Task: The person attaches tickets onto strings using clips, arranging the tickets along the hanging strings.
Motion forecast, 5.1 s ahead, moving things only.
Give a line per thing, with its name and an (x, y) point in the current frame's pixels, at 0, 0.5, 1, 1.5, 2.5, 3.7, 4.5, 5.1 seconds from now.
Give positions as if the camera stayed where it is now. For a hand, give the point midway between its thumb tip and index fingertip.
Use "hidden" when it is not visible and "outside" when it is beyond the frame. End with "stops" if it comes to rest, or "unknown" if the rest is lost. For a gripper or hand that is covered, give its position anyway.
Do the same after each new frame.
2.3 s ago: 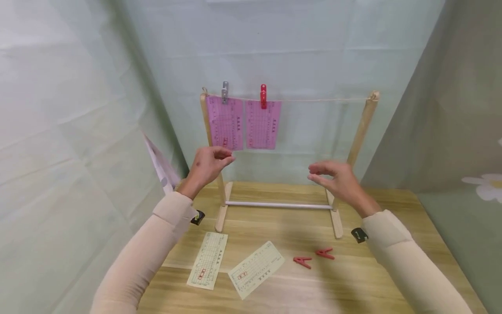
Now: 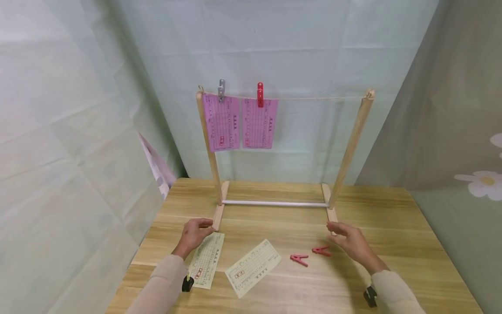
yellow paper ticket: (206, 260) (206, 260) (205, 260) (204, 259) (206, 260) (217, 240) (230, 221) (240, 212)
red plastic clip: (321, 251) (321, 251) (321, 251) (321, 250) (318, 248) (319, 240) (322, 226) (323, 215)
left hand: (204, 226) (198, 233) (195, 235) (196, 235) (195, 232) (204, 215) (217, 199) (224, 191)
right hand: (321, 231) (322, 239) (321, 246) (320, 250) (316, 249) (315, 235) (315, 220) (315, 212)

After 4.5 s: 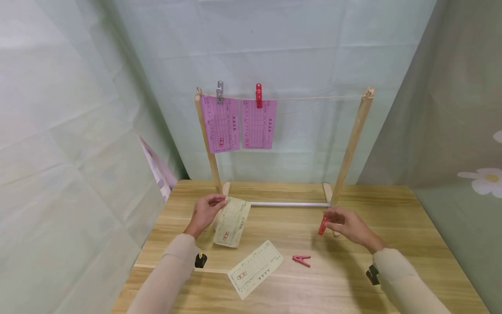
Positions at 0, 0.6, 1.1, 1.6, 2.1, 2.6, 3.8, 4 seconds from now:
yellow paper ticket: (231, 222) (241, 214) (246, 203) (250, 188) (255, 177) (262, 174) (279, 157) (282, 155)
red plastic clip: (323, 226) (325, 215) (326, 204) (325, 193) (326, 185) (324, 175) (317, 144) (316, 139)
left hand: (218, 201) (224, 192) (229, 184) (231, 175) (234, 168) (241, 162) (259, 144) (261, 140)
right hand: (317, 220) (316, 212) (318, 201) (318, 191) (319, 181) (317, 171) (311, 140) (311, 135)

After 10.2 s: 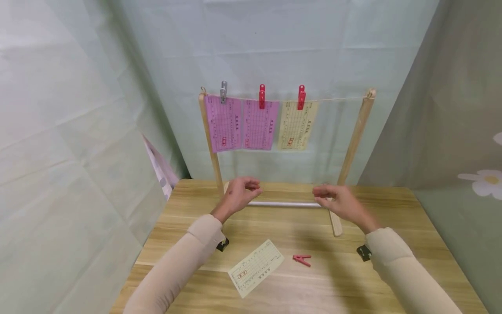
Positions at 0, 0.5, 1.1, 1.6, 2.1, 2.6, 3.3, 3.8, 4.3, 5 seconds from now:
left hand: (253, 188) (252, 209) (251, 229) (251, 239) (255, 242) stops
right hand: (306, 197) (304, 212) (302, 230) (300, 244) (300, 253) (298, 260) (299, 260) (300, 256) (299, 254) (299, 251)

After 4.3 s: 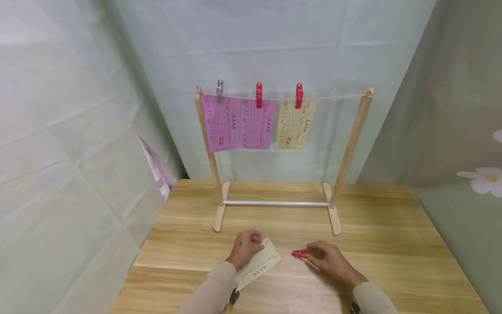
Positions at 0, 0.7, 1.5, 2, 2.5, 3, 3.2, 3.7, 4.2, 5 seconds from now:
yellow paper ticket: (256, 264) (257, 263) (259, 290) (263, 268) (264, 267) (264, 260) (264, 255) (270, 235) (284, 210) (299, 178)
red plastic clip: (300, 254) (300, 250) (303, 245) (302, 245) (302, 244) (304, 238) (307, 231) (316, 218) (325, 200) (336, 164)
left hand: (254, 242) (256, 242) (261, 271) (261, 252) (260, 253) (260, 242) (261, 236) (263, 217) (274, 193) (284, 166)
right hand: (298, 254) (298, 251) (300, 247) (301, 247) (300, 246) (303, 239) (306, 232) (313, 215) (322, 196) (331, 162)

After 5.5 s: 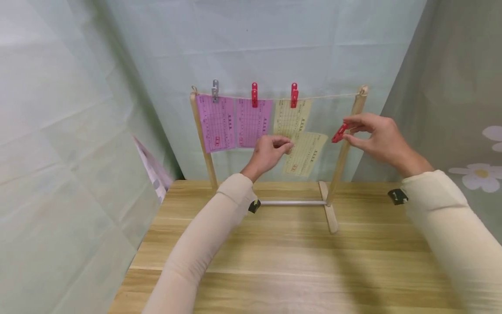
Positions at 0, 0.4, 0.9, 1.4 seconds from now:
yellow paper ticket: (304, 154) (311, 140) (323, 130) (330, 125)
red plastic clip: (340, 133) (347, 109) (354, 90) (349, 81)
left hand: (285, 144) (290, 131) (302, 122) (309, 115)
right hand: (337, 131) (347, 107) (351, 84) (344, 73)

